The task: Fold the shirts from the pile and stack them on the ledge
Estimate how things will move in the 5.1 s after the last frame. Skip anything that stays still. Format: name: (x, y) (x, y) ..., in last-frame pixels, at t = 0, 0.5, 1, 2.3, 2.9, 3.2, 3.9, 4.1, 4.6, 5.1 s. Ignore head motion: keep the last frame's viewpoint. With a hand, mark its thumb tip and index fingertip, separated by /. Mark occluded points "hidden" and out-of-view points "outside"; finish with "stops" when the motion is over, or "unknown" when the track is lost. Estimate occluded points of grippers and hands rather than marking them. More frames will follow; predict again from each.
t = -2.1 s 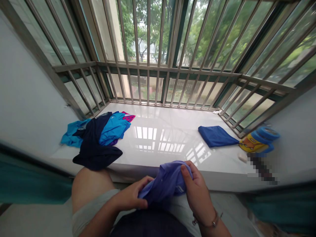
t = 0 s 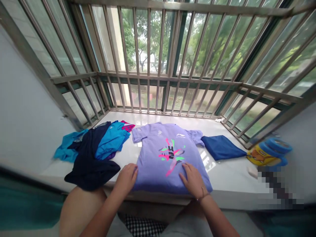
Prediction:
lavender printed T-shirt: (168, 155) (170, 158) (163, 158) (163, 160) (156, 165) (156, 166) (154, 170) (153, 173) (153, 175) (154, 176)
left hand: (136, 170)/(138, 169) (140, 187)/(146, 175) (130, 193)/(134, 180) (131, 135)/(133, 131) (130, 143)/(125, 139) (127, 147)/(122, 143) (126, 148)/(121, 149) (137, 141)/(135, 139) (144, 145)/(143, 146) (162, 147)/(160, 149)
right hand: (181, 173)/(181, 165) (181, 175)/(181, 166) (174, 180)/(175, 169) (171, 172)/(174, 161) (185, 157)/(185, 151) (192, 147)/(194, 143) (202, 153)/(203, 153) (182, 149)/(183, 149) (175, 153)/(177, 155) (177, 151)/(177, 153)

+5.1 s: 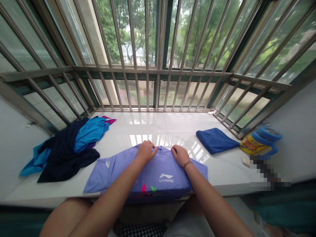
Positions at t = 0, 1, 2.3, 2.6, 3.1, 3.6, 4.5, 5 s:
left hand: (157, 148)/(154, 150) (161, 148)/(165, 148) (160, 149)/(164, 146) (161, 150)/(164, 148) (161, 149)/(163, 147) stops

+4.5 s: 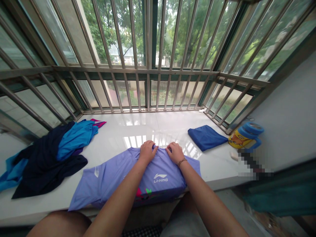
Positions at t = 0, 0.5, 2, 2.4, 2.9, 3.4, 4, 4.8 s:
left hand: (156, 147)/(156, 145) (155, 148)/(155, 146) (153, 147)/(155, 145) (158, 151)/(161, 150) (157, 149)/(160, 145) (157, 149)/(157, 149) (154, 148)/(156, 148) (156, 146)/(155, 147)

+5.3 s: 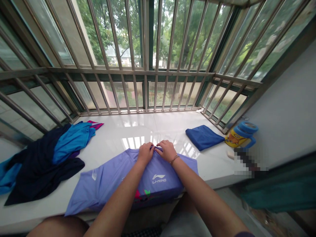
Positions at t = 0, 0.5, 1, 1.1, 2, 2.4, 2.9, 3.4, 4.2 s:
left hand: (153, 147)/(153, 147) (153, 146)/(153, 147) (153, 146)/(153, 147) (153, 147)/(153, 147) (159, 155)/(161, 147) (159, 156)/(161, 147) (159, 156)/(161, 147) (160, 156)/(162, 146) (124, 162)/(119, 153)
right hand: (155, 149)/(157, 147) (162, 148)/(162, 150) (164, 148)/(165, 150) (164, 148)/(166, 149) (186, 148)/(186, 146) (175, 167)/(176, 156) (182, 162)/(183, 152) (161, 169)/(163, 157) (161, 164)/(165, 153)

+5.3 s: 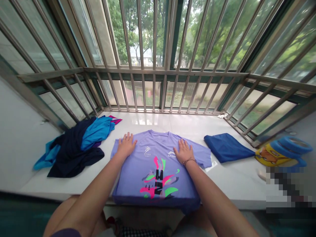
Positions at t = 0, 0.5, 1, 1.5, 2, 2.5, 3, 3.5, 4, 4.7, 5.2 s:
lavender printed T-shirt: (159, 170) (158, 170) (158, 171) (159, 171) (161, 169) (162, 168) (161, 170) (162, 178) stops
left hand: (135, 140)/(132, 134) (114, 151)/(108, 151) (115, 146)/(113, 149) (113, 155)/(110, 153) (120, 209)/(121, 214) (128, 206)/(128, 204) (130, 204)/(127, 203) (139, 231)/(130, 204) (140, 234)/(138, 218) (165, 235)/(155, 232) (174, 230)/(169, 228)

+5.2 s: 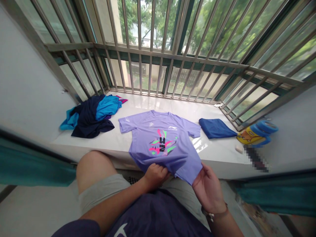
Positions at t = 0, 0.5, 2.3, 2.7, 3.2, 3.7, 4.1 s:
lavender printed T-shirt: (162, 145) (162, 145) (162, 148) (161, 144) (162, 140) (161, 133) (161, 129)
left hand: (170, 173)/(166, 174) (161, 170)/(162, 170) (146, 181)/(148, 181) (145, 182)/(149, 181) (144, 131)/(143, 125) (148, 117)/(146, 113) (149, 115)/(147, 110)
right hand: (199, 162)/(194, 155) (201, 162)/(196, 155) (204, 168)/(203, 172) (174, 139)/(175, 132) (175, 129)/(177, 124) (174, 117)/(176, 114) (175, 112)/(178, 109)

